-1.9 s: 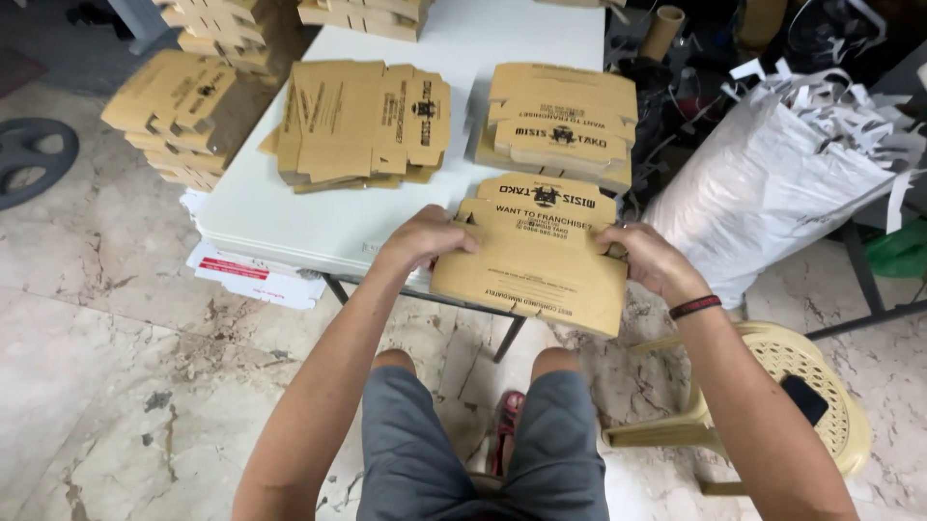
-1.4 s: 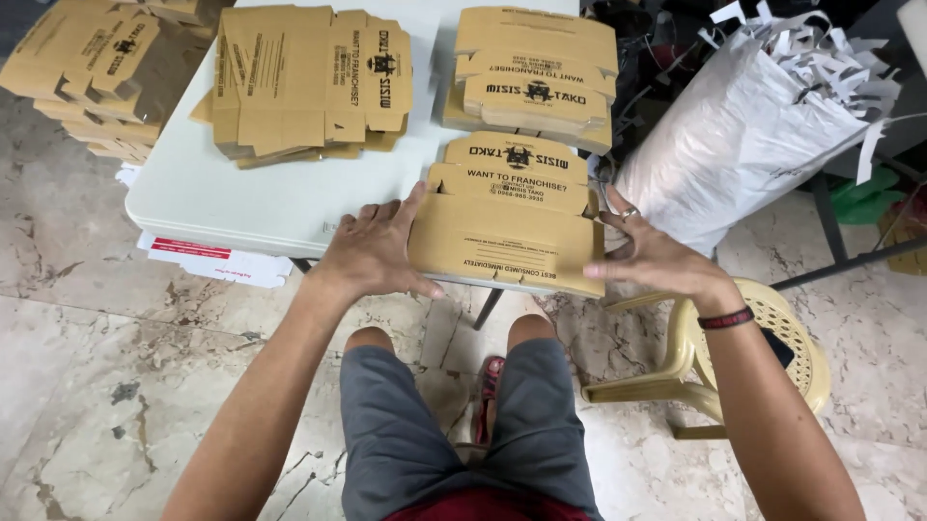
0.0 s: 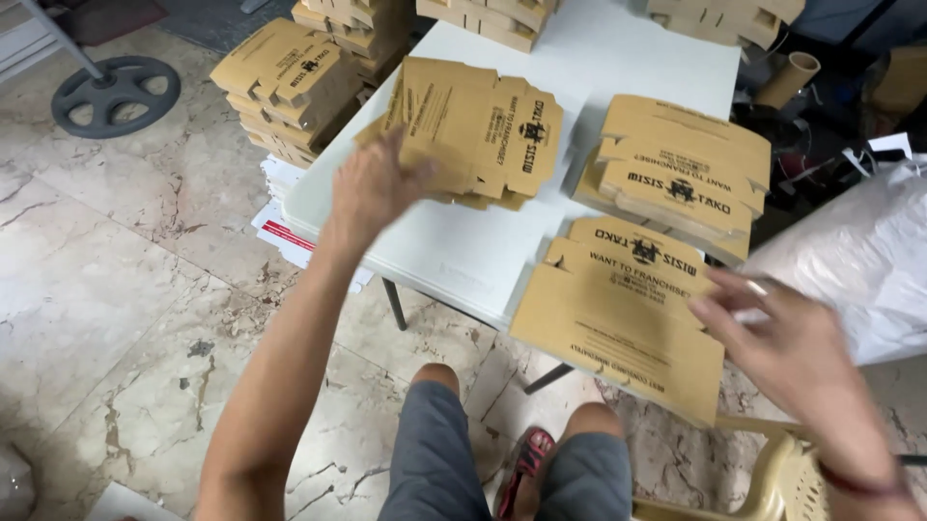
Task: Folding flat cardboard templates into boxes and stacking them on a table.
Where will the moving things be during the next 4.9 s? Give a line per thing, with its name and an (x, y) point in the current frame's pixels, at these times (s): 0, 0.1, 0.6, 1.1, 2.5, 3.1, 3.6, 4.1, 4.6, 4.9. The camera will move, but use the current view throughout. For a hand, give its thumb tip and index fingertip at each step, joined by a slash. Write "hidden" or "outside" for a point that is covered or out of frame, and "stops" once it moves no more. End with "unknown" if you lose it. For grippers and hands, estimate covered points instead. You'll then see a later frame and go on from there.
stack of brown cardboard box templates: (471, 130) (471, 130) (460, 127) (470, 101) (467, 130) (470, 135) (471, 133) (467, 117) (419, 146) (413, 184)
left hand: (437, 162)/(408, 125) (412, 120)/(381, 107) (425, 132)/(397, 119) (430, 83)/(398, 113) (437, 125)/(410, 116) (438, 123)/(413, 120) (437, 121)/(414, 125) (429, 121)/(398, 111) (312, 160)/(240, 76) (335, 198)/(330, 179)
right hand: (683, 308)/(701, 272) (601, 222)/(615, 213) (505, 122)/(531, 128) (514, 72)/(534, 69) (494, 126)/(539, 125) (494, 125)/(543, 132) (495, 119)/(543, 136) (495, 93)/(504, 99) (412, 136)/(416, 117) (409, 170)/(430, 130)

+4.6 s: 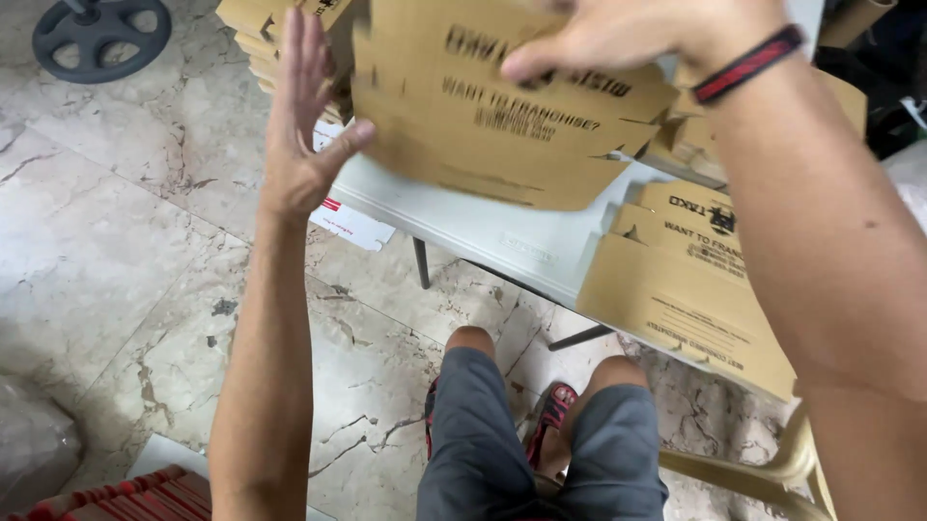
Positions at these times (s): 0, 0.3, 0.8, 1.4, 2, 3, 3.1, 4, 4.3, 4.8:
stack of brown cardboard box templates: (500, 104) (486, 149) (499, 153) (462, 376) (533, 489) outside outside outside outside outside
left hand: (372, 121)/(286, 16) (394, 164)/(386, 142) (413, 189)/(389, 123) (399, 397)/(437, 375) (495, 464)/(496, 464) (492, 404)/(482, 402) (496, 426)/(478, 451) (483, 407)/(462, 447) (442, 418)/(425, 472) (421, 438)/(413, 489)
right hand: (499, 93)/(493, 67) (491, 134)/(510, 83) (499, 145)/(525, 97) (525, 369)/(549, 360) (556, 402)/(557, 362) (496, 460)/(535, 446) (499, 468)/(539, 448) (498, 493)/(528, 460) (611, 504)/(567, 425) outside

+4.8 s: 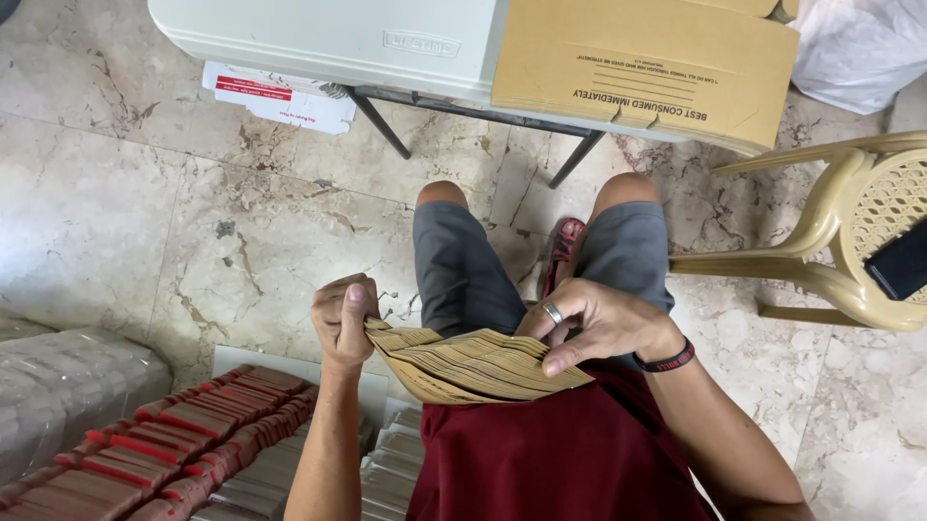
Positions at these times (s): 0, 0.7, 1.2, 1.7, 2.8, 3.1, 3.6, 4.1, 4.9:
stack of brown cardboard box templates: (475, 365) (471, 341) (472, 341) (472, 338) (474, 341) (471, 340) stops
right hand: (541, 373)/(513, 357) (525, 339)/(491, 306) (515, 346)/(489, 312) (521, 308)/(488, 271) (519, 322)/(488, 289) (517, 357)/(482, 320) (510, 355)/(486, 322) (508, 326)/(479, 300) (507, 372)/(480, 325)

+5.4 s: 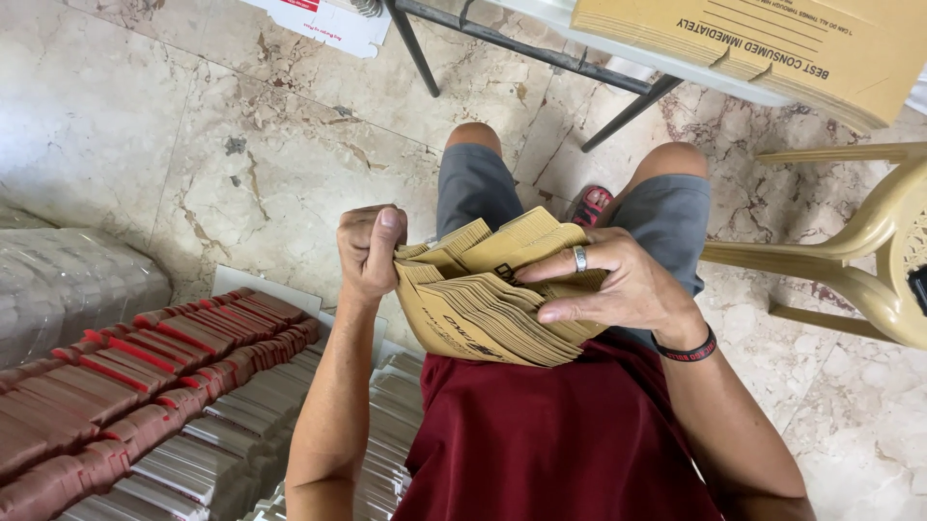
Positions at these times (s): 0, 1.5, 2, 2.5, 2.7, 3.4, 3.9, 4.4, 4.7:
stack of brown cardboard box templates: (497, 294) (494, 284) (493, 286) (492, 285) (493, 284) (509, 291) (513, 304) (512, 297) (513, 306)
left hand: (391, 210)/(390, 263) (391, 215)/(379, 256) (391, 215)/(380, 255) (394, 213)/(381, 254) (396, 211)/(384, 254) (421, 283)/(466, 218) (489, 310)/(517, 222) (493, 306)/(510, 221) (504, 315)/(545, 250)
right hand: (539, 316)/(522, 278) (530, 331)/(507, 250) (529, 321)/(508, 249) (543, 319)/(508, 248) (531, 273)/(511, 245) (532, 273)/(548, 218) (569, 313)/(563, 285) (569, 307)/(562, 279) (569, 308)/(543, 273)

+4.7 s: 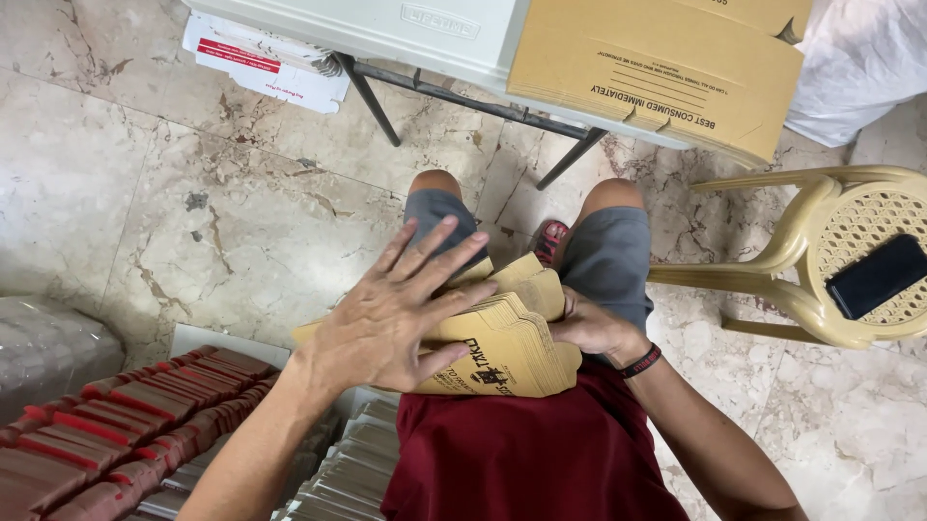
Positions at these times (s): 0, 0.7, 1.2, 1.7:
stack of brown cardboard box templates: (478, 339) (514, 244) outside (657, 35)
thin bunch of brown cardboard templates: hidden (478, 424) (474, 338) (466, 327)
left hand: (468, 347)/(499, 283) (436, 431)/(440, 431) (444, 349)/(436, 329) (441, 332)/(440, 307)
right hand: (530, 337)/(505, 306) (615, 254)/(586, 161) outside outside

